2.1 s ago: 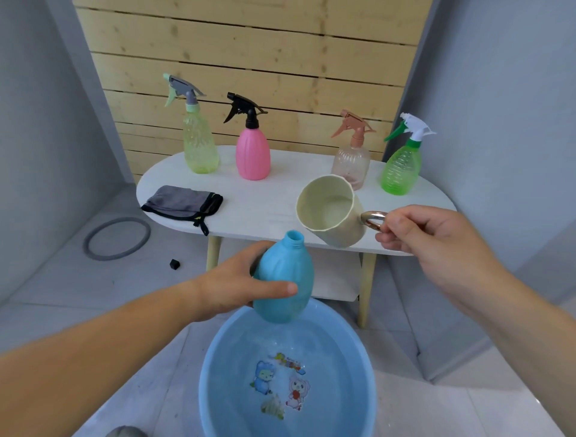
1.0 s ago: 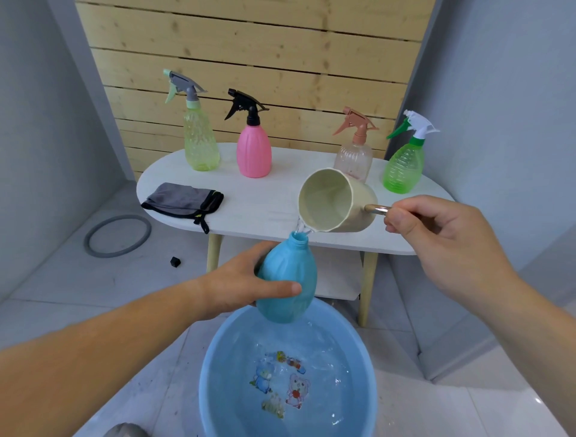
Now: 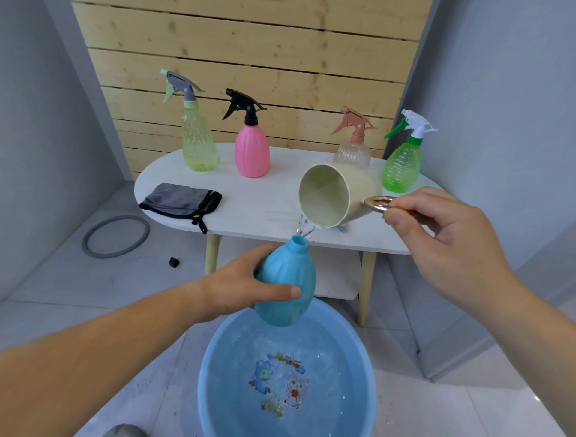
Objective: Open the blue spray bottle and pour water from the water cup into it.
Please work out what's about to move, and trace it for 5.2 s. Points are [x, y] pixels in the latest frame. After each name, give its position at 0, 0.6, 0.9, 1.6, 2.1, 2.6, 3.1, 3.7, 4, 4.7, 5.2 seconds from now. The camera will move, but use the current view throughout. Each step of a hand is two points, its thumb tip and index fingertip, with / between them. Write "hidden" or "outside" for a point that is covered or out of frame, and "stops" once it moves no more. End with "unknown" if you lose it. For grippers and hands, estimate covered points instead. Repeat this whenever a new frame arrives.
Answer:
blue spray bottle body: [285, 282] [285, 284] [284, 285] [277, 286] [264, 292] [276, 293] [276, 294] [267, 279] [254, 267] [281, 277] [283, 277]
cream mug with metal ring handle: [337, 195] [338, 189] [337, 184] [319, 219] [301, 346] [308, 364] [310, 365] [301, 328] [310, 294] [327, 208] [328, 208]
left hand: [298, 292]/[296, 254] [297, 294]/[294, 257] [298, 296]/[293, 257] [291, 296]/[287, 260] [278, 305]/[270, 269] [283, 303]/[281, 269] [282, 304]/[281, 270] [279, 295]/[272, 255] [263, 276]/[264, 242] [290, 286]/[288, 248] [293, 285]/[291, 246]
right hand: [387, 212]/[380, 213] [386, 214]/[377, 214] [386, 217]/[381, 218] [361, 236]/[359, 252] [319, 338]/[321, 351] [321, 355]/[322, 370] [322, 357]/[321, 368] [324, 329]/[326, 343] [346, 297]/[347, 314] [392, 213]/[382, 231] [384, 217]/[377, 228]

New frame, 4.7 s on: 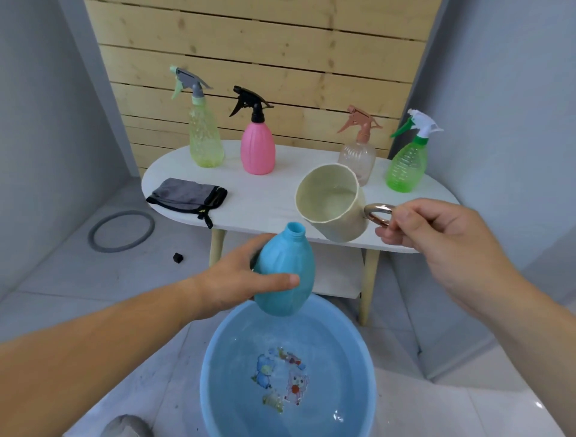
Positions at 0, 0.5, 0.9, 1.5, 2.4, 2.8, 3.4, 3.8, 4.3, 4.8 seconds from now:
blue spray bottle body: [285, 271] [287, 271] [286, 274] [287, 277] [288, 279] [288, 280] [288, 281] [287, 280] [282, 279] [285, 288]
cream mug with metal ring handle: [333, 203] [334, 203] [335, 199] [341, 194] [342, 194] [342, 193] [338, 189] [331, 186] [335, 231] [311, 340]
left hand: [295, 280]/[293, 242] [298, 279]/[295, 242] [299, 282]/[296, 244] [298, 284]/[299, 247] [301, 288]/[299, 252] [301, 287]/[299, 251] [302, 288]/[297, 249] [299, 288]/[298, 250] [294, 288]/[291, 250] [297, 301]/[294, 267]
right hand: [397, 209]/[387, 226] [389, 212]/[381, 223] [390, 213]/[383, 226] [391, 214]/[386, 225] [388, 217]/[384, 216] [389, 217]/[383, 218] [384, 223]/[380, 229] [375, 230]/[372, 232] [380, 237]/[371, 255] [330, 334]/[332, 343]

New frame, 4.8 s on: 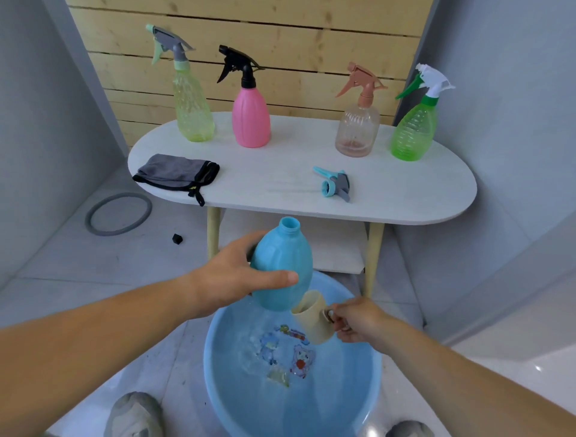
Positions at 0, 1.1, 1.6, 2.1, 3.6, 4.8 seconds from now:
blue spray bottle body: [282, 266] [273, 265] [272, 270] [244, 232] [278, 253] [279, 255]
cream mug with metal ring handle: [313, 317] [320, 338] [311, 330] [317, 242] [329, 153] [326, 140]
left hand: [295, 280]/[292, 244] [283, 277]/[280, 241] [283, 282]/[281, 244] [251, 246]/[254, 206] [294, 260]/[288, 221] [299, 267]/[288, 223]
right hand: [333, 311]/[335, 320] [333, 332]/[334, 344] [326, 326]/[328, 338] [361, 236]/[360, 257] [388, 174]/[386, 175] [383, 181]/[382, 185]

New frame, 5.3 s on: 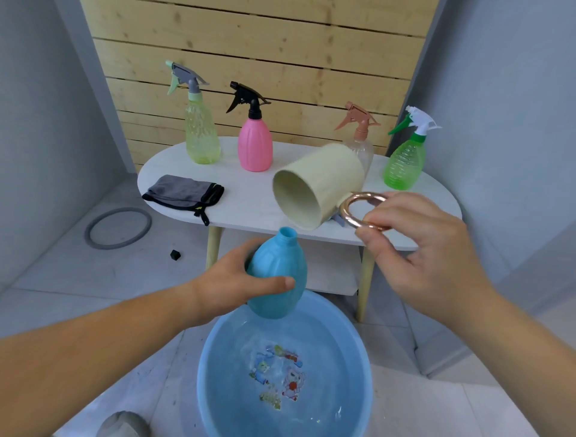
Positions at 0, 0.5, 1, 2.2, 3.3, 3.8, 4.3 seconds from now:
blue spray bottle body: [277, 274] [273, 286] [283, 294] [250, 245] [281, 273] stops
cream mug with metal ring handle: [320, 185] [313, 312] [314, 358] [312, 258] [323, 200] [323, 198] [323, 193]
left hand: [291, 284]/[286, 246] [289, 297]/[281, 261] [294, 306]/[289, 269] [264, 254]/[256, 222] [295, 284]/[290, 247] stops
right hand: [362, 222]/[363, 228] [331, 297]/[335, 310] [326, 350]/[325, 363] [346, 257]/[348, 275] [369, 221]/[368, 225] [369, 223]/[362, 223] [370, 224]/[367, 227]

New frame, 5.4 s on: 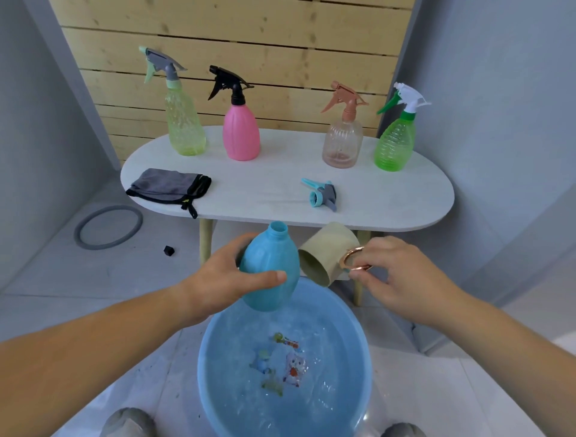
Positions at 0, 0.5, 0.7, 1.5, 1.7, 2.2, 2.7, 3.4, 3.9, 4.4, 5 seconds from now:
blue spray bottle body: [270, 268] [275, 267] [277, 266] [295, 256] [295, 258] [284, 254] [267, 256] [269, 251] [273, 203] [280, 167] [278, 171]
cream mug with metal ring handle: [328, 253] [332, 237] [344, 228] [392, 188] [391, 188] [399, 180] stops
gray and blue trigger spray head: [322, 194] [322, 194] [322, 194] [322, 194] [322, 194] [323, 191] [325, 177] [293, 114] [271, 129] [277, 109] [276, 118]
left hand: [283, 278]/[276, 239] [288, 278]/[280, 240] [290, 277]/[283, 238] [306, 267]/[299, 233] [306, 269]/[300, 234] [296, 264]/[290, 229] [279, 265]/[272, 230] [281, 259]/[274, 226] [288, 203]/[277, 177] [293, 167]/[283, 148] [294, 170]/[281, 151]
right hand: [350, 271]/[344, 273] [361, 268]/[362, 265] [382, 229]/[380, 233] [434, 183]/[423, 182] [437, 178]/[426, 175] [319, 183]/[316, 179] [316, 181]/[315, 177] [299, 158]/[287, 135] [287, 150]/[269, 116] [290, 124]/[280, 97] [289, 134]/[278, 109]

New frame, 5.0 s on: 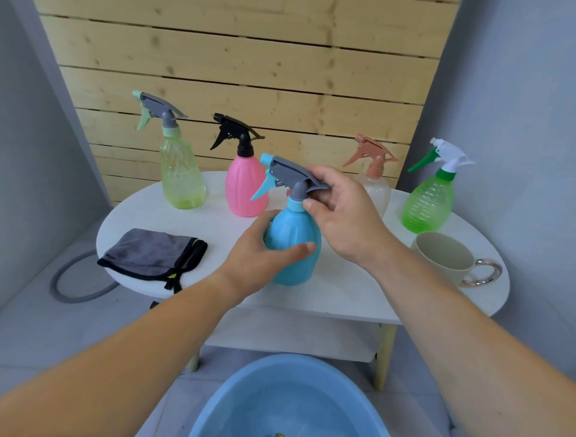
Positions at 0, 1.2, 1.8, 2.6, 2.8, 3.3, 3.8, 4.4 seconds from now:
blue spray bottle body: [292, 245] [298, 245] [300, 246] [305, 247] stops
gray and blue trigger spray head: [292, 178] [296, 174] [295, 177] [300, 183] [301, 184] [306, 179] stops
left hand: [313, 247]/[297, 218] [305, 265]/[294, 222] [308, 263]/[293, 223] [328, 262]/[299, 229] [312, 266]/[298, 220] [322, 267]/[299, 212] [323, 270]/[294, 218] [314, 268]/[298, 223]
right hand: [308, 203]/[297, 174] [298, 199]/[299, 165] [303, 203]/[300, 166] [309, 204]/[306, 169] [311, 205]/[302, 172] [300, 204]/[302, 201] [307, 205]/[304, 193] [306, 206]/[302, 190]

